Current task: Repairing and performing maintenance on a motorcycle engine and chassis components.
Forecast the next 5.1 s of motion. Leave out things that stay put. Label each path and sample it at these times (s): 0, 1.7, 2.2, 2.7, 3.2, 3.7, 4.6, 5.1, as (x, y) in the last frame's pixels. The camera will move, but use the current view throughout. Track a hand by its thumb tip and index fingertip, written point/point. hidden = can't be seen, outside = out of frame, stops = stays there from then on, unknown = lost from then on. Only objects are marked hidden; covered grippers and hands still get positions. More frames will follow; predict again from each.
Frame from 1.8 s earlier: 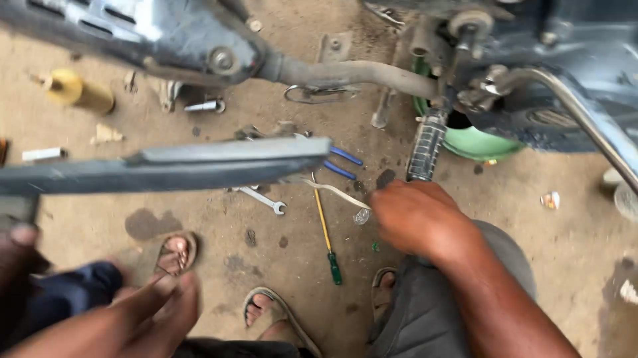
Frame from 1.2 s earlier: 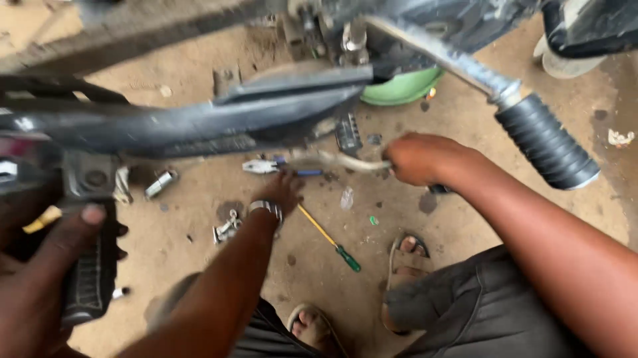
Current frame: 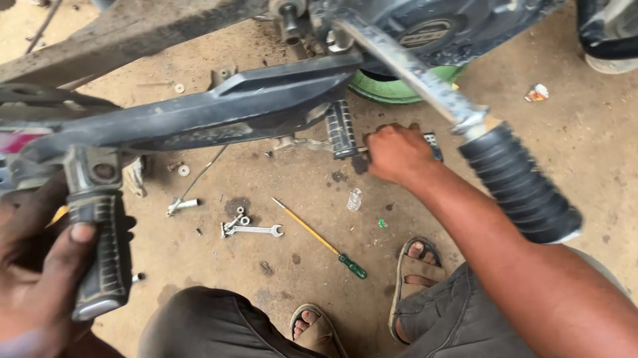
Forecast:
footrest bracket with brake pedal: (199, 117) (267, 267) (253, 264) (145, 234) (211, 186) (225, 221) (219, 216) (242, 196)
right hand: (377, 161)/(382, 156) outside/(628, 301) unknown

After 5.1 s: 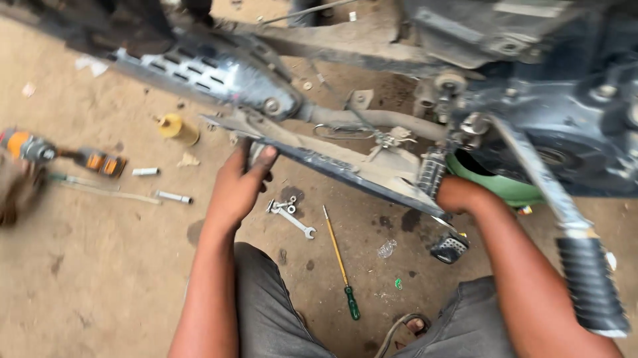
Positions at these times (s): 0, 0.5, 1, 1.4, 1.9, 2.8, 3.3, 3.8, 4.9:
footrest bracket with brake pedal: (339, 164) (343, 170) (342, 175) (347, 174) (352, 167) (352, 167) (352, 167) (352, 167) (371, 190)
yellow oil squeeze bottle: (178, 129) (178, 129) (178, 129) (178, 129) (178, 129) (212, 171) (282, 227) (337, 206) (468, 276)
left hand: (274, 152)/(260, 138) (277, 164)/(266, 157) (286, 166)/(279, 161) (287, 159)/(281, 160) (237, 156)/(248, 142) (199, 171)/(183, 168) (269, 226)/(260, 211) (326, 197)/(300, 169) (367, 191)/(362, 201)
right hand: (437, 201)/(429, 198) (451, 156)/(439, 162) (436, 174)/(448, 164) (431, 171)/(443, 164) (425, 157)/(436, 153) (424, 157)/(444, 151) (415, 152)/(457, 150) (336, 244)/(356, 161) (445, 307)/(510, 240)

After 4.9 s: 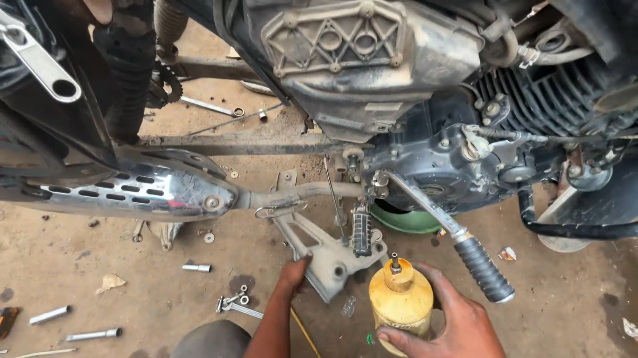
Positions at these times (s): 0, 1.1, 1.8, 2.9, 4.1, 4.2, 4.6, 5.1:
footrest bracket with brake pedal: (314, 251) (301, 258) (266, 246) (257, 245) stops
yellow oil squeeze bottle: (402, 301) (404, 298) (358, 237) (334, 207) (334, 210) (334, 209) stops
left hand: (311, 252)/(309, 262) (319, 267)/(329, 270) (287, 253)/(301, 255) (282, 251)/(298, 258) stops
right hand: (385, 331)/(412, 264) (382, 308)/(408, 253) (342, 257)/(366, 209) (332, 228)/(343, 187) (332, 232)/(343, 189) (332, 232)/(343, 189) (328, 226)/(338, 183) (328, 228)/(340, 188)

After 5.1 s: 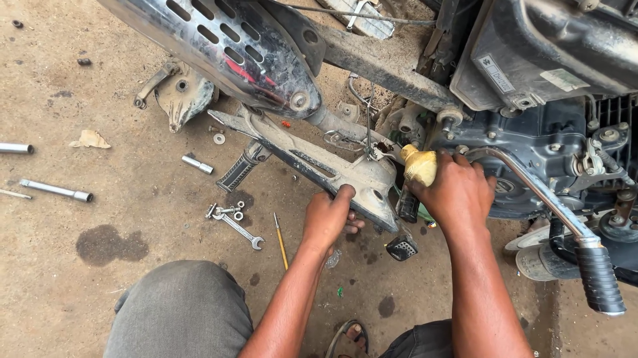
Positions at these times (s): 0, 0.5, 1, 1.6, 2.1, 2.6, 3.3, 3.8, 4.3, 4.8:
yellow oil squeeze bottle: (421, 168) (424, 172) (430, 225) (402, 239) (429, 248) (364, 292) (358, 287) stops
left hand: (349, 189)/(356, 203) (351, 188)/(356, 202) (353, 183)/(360, 197) (357, 182)/(363, 197) (357, 184)/(363, 199) (356, 185)/(361, 203) (354, 181)/(360, 196) (358, 177)/(363, 198) (352, 180)/(356, 205) (348, 178)/(355, 198)
right hand: (409, 188)/(440, 153) (409, 191)/(445, 157) (440, 214)/(436, 189) (429, 236)/(416, 196) (443, 261)/(449, 205) (368, 309)/(368, 270) (435, 291)/(427, 280) (369, 125)/(375, 120) (358, 123)/(370, 123) (356, 116)/(355, 108)

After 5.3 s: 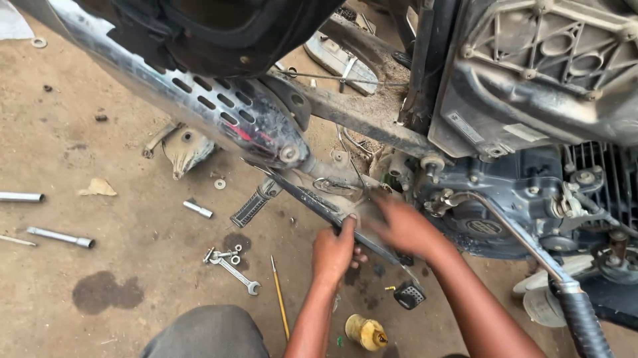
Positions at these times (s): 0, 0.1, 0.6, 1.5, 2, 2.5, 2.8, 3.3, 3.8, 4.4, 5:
footrest bracket with brake pedal: (329, 207) (325, 200) (332, 207) (346, 203) (348, 210) (341, 208) (361, 201) (366, 188) (362, 196) (367, 194) (375, 193)
left hand: (351, 214)/(358, 237) (350, 211)/(357, 236) (347, 204)/(360, 231) (268, 182)/(267, 215) (293, 196)/(269, 195) (303, 213)/(276, 210) (310, 207)/(291, 189) (314, 185)/(297, 170) (308, 183)/(282, 169) (315, 176)/(295, 165) (322, 173)/(296, 160)
right hand: (364, 219)/(371, 191) (364, 257)/(371, 211) (380, 240)/(379, 221) (398, 240)/(399, 221) (398, 248)/(400, 220) (408, 251)/(403, 222) (417, 247)/(412, 221) (416, 240)/(416, 221) (357, 176)/(361, 175) (350, 185)/(340, 168) (379, 185)/(373, 170)

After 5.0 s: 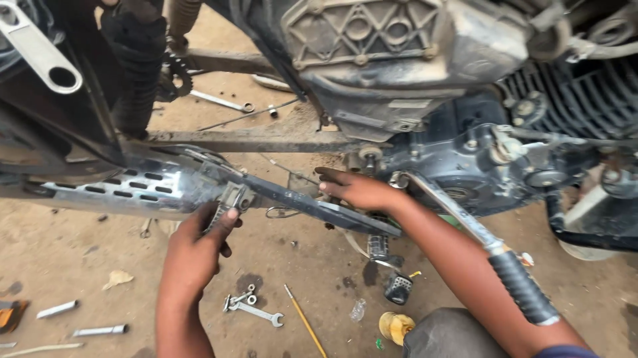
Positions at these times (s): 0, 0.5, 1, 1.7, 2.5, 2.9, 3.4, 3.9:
footrest bracket with brake pedal: (304, 205) (304, 201) (305, 201) (291, 199) (282, 190) stops
yellow oil squeeze bottle: (397, 327) (397, 327) (397, 327) (392, 319) (301, 258) (295, 250) (305, 252) (305, 284)
left hand: (235, 213)/(222, 205) (240, 206)/(224, 201) (241, 205)/(227, 201) (244, 190)/(220, 211) (241, 188)/(219, 199) stops
right hand: (323, 189)/(323, 172) (404, 235)/(407, 230) (368, 262)/(375, 244) (388, 340)/(405, 314) (310, 258)/(316, 247) (308, 246)/(313, 241) (317, 249)/(318, 245) (299, 298)/(324, 272)

